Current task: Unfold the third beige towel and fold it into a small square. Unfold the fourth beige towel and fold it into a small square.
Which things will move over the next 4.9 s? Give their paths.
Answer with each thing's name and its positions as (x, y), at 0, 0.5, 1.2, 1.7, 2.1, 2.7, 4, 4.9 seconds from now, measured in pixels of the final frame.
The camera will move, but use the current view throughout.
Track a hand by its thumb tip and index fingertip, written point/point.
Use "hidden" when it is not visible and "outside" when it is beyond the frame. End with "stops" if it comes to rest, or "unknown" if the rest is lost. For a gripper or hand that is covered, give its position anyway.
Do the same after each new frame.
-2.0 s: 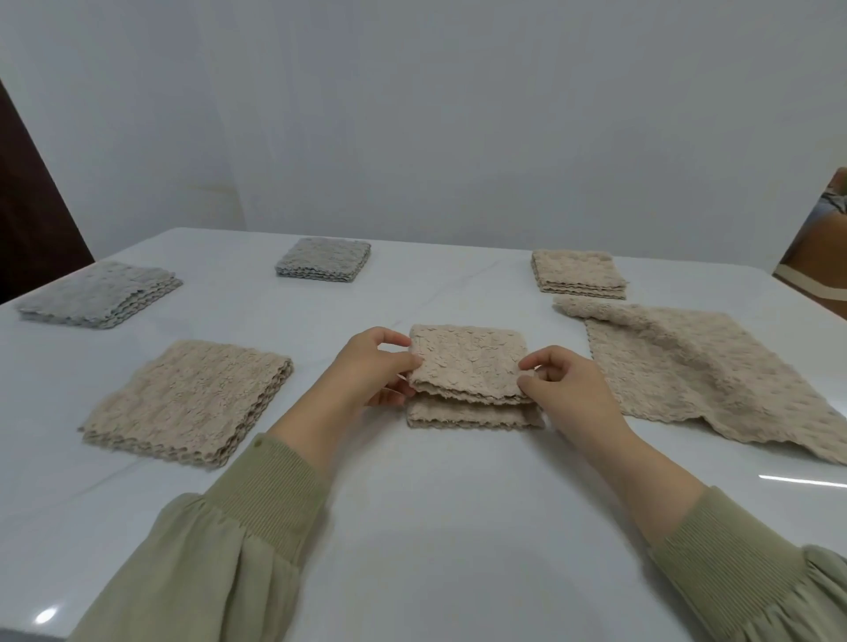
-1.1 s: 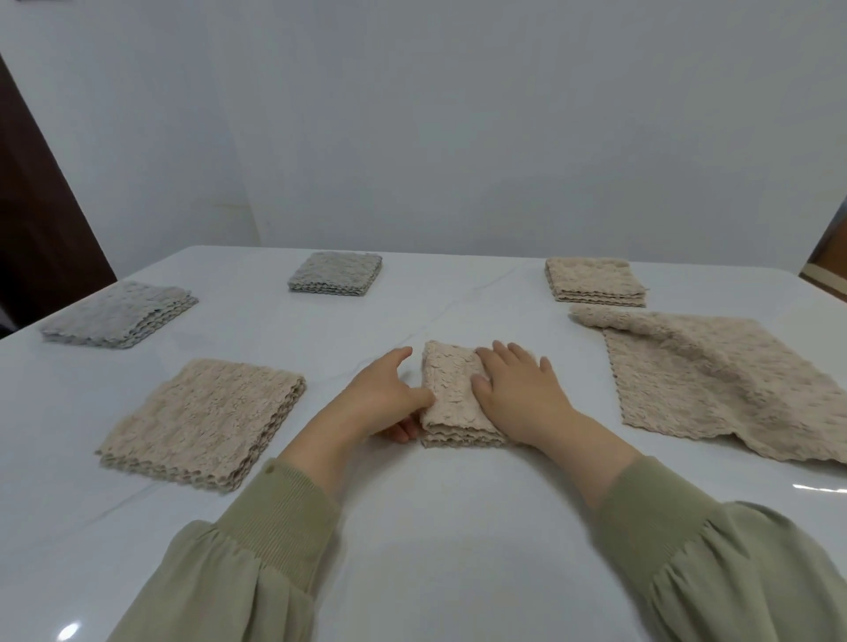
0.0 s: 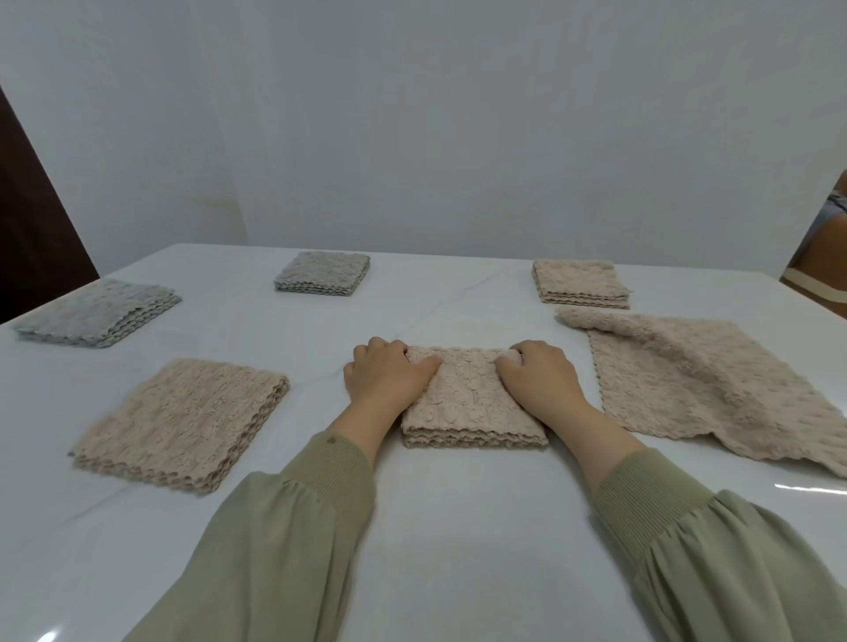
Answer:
beige textured towel: (470, 394) (478, 395) (503, 353) (682, 336) (735, 376) (803, 387) (821, 367) (821, 367)
beige textured towel: (701, 380) (701, 380) (701, 380) (701, 380) (725, 384) (664, 383) (620, 391) (487, 412)
left hand: (438, 351)/(406, 354) (444, 363)/(426, 348) (510, 326)/(505, 337) (723, 302)/(702, 313) (768, 349)/(729, 374) (739, 373)/(715, 346) (523, 403)/(522, 408) (458, 407)/(447, 395)
right hand: (504, 356)/(511, 376) (503, 349)/(505, 344) (551, 330)/(550, 322) (791, 305)/(806, 290) outside (782, 362)/(771, 335) (575, 385)/(584, 368) (481, 422)/(492, 377)

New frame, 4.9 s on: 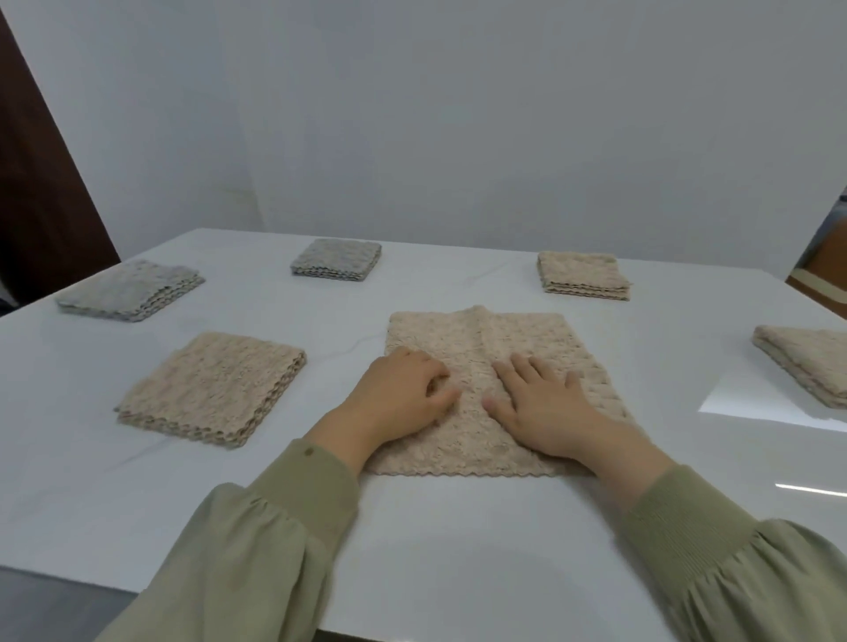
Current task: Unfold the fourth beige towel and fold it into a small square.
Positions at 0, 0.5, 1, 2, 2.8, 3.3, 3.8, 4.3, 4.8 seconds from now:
beige textured towel: (487, 388) (486, 389) (484, 397) (497, 389) (479, 363) (486, 351) stops
left hand: (460, 381)/(451, 372) (382, 314)/(387, 308) (406, 316)/(401, 320) (393, 306)/(405, 309) (370, 332)/(391, 326) (402, 328)/(411, 325) (382, 347)/(394, 345) (381, 365)/(398, 359) (381, 375)/(397, 376)
right hand: (481, 396)/(493, 357) (534, 324)/(538, 327) (542, 323)/(544, 310) (575, 325)/(583, 321) (583, 334)/(562, 318) (581, 335)/(566, 327) (592, 353)/(577, 346) (605, 354)/(596, 363) (605, 367)/(595, 375)

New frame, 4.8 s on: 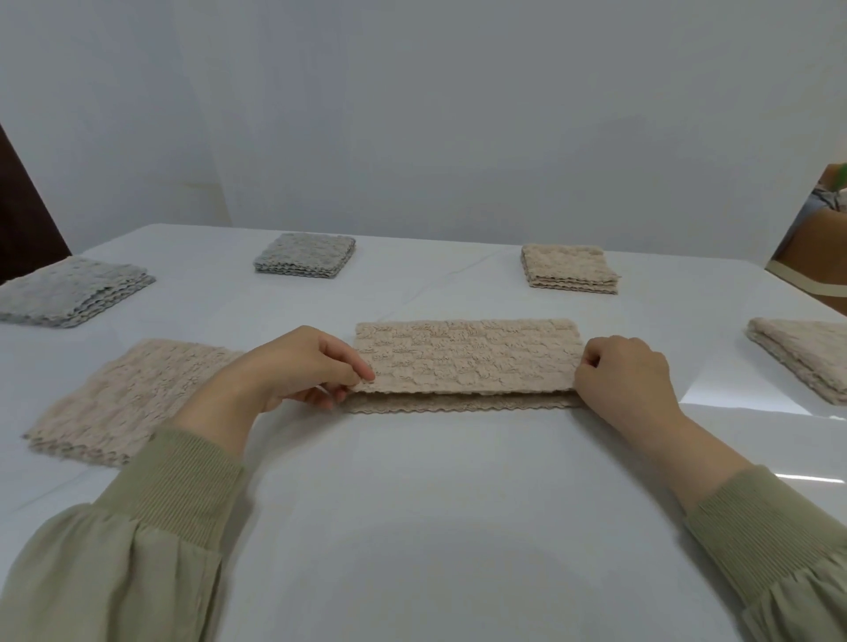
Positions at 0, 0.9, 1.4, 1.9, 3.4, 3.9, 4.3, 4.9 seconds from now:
beige textured towel: (468, 361) (476, 363) (478, 366) (469, 365) (485, 403) (482, 407) (485, 410) (482, 404)
left hand: (351, 383)/(369, 385) (423, 325)/(425, 333) (433, 346)/(423, 320) (377, 348)/(384, 353) (436, 368)/(428, 336) (389, 312)/(379, 323) (400, 318)/(385, 320) (404, 314)/(390, 318)
right hand: (600, 367)/(589, 377) (489, 326)/(484, 305) (524, 342)/(537, 320) (513, 368)/(510, 362) (516, 358)/(515, 342) (504, 312)/(497, 312) (467, 311)/(467, 302) (474, 307)/(484, 312)

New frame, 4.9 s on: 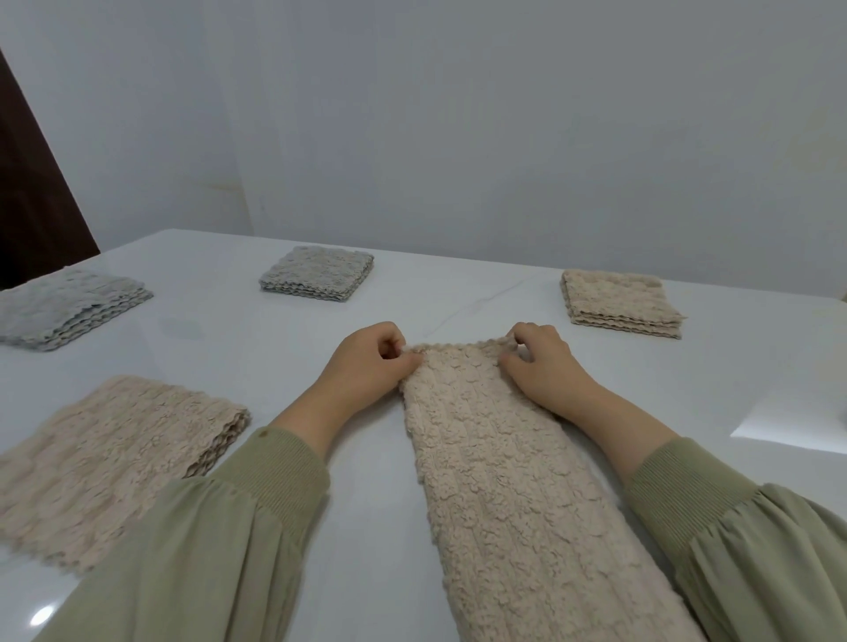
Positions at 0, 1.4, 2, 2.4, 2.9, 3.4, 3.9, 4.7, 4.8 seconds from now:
beige textured towel: (510, 477) (497, 478) (498, 483) (496, 482) (483, 415) (496, 455) (496, 461) (483, 451) (481, 450)
left hand: (420, 357)/(402, 361) (423, 357)/(422, 351) (418, 361)/(413, 366) (412, 363)/(417, 353) (408, 310)/(416, 298) (421, 394)/(418, 415) (425, 457)/(426, 417) (414, 388)/(397, 373) (426, 375)/(406, 360)
right hand: (505, 351)/(517, 359) (489, 354)/(501, 359) (498, 363)/(500, 365) (502, 360)/(493, 357) (541, 311)/(527, 293) (572, 386)/(559, 410) (575, 481)/(573, 484) (458, 430)/(472, 380) (457, 430)/(471, 380)

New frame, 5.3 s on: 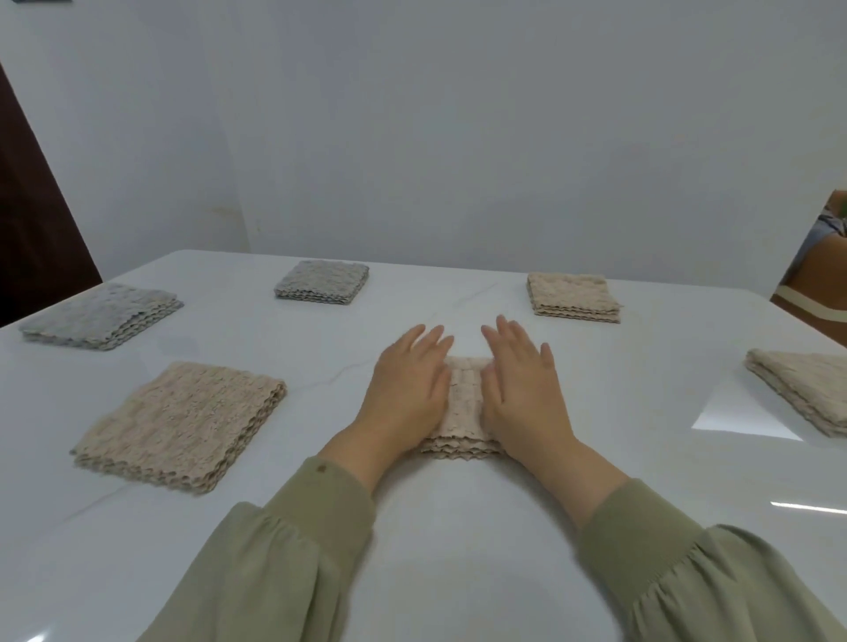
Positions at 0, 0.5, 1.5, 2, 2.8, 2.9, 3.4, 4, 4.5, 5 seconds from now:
beige textured towel: (464, 404) (461, 399) (470, 412) (485, 440) (662, 470) (663, 472) (659, 466) (662, 466) (663, 455) (659, 462)
left hand: (446, 360)/(446, 329) (448, 388)/(445, 353) (435, 364)/(417, 366) (448, 376)/(427, 372) (607, 418)/(582, 387) (610, 421)/(593, 393) (610, 386)/(576, 375) (571, 406)/(537, 400) (662, 462)/(587, 476) (651, 468)/(592, 474)
right hand: (490, 363)/(484, 327) (475, 379)/(476, 351) (480, 352)/(497, 361) (516, 388)/(533, 380) (704, 426)/(717, 412) (704, 428)/(719, 413) (705, 414)/(701, 398) (718, 413)/(693, 391) (617, 377)/(581, 386) (617, 392)/(581, 392)

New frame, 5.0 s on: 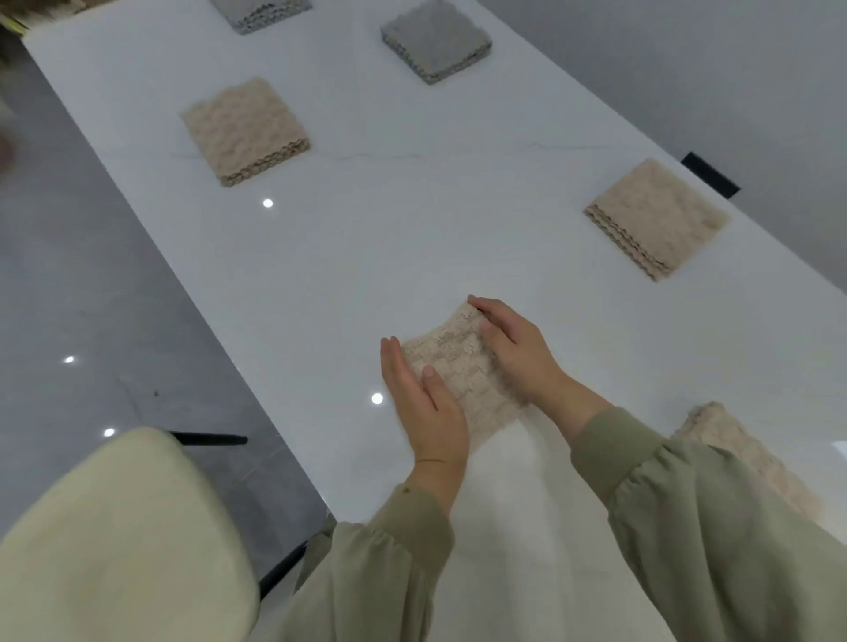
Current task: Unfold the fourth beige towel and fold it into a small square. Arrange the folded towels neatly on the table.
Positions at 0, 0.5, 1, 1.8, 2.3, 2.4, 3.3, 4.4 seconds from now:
beige textured towel: (246, 130) (246, 130) (246, 130) (246, 130) (246, 130) (249, 130) (259, 124) (244, 112)
left hand: (422, 367)/(389, 339) (443, 332)/(439, 274) (377, 217)/(405, 164) (312, 126)/(337, 94) (234, 85)/(256, 69) (238, 86)/(261, 69) (253, 83)/(281, 76) (199, 107)/(193, 103)
right hand: (480, 319)/(466, 299) (495, 319)/(504, 285) (424, 221)/(482, 203) (318, 148)/(376, 162) (261, 126)/(306, 128) (269, 124)/(313, 126) (275, 107)/(324, 121) (270, 52)/(266, 76)

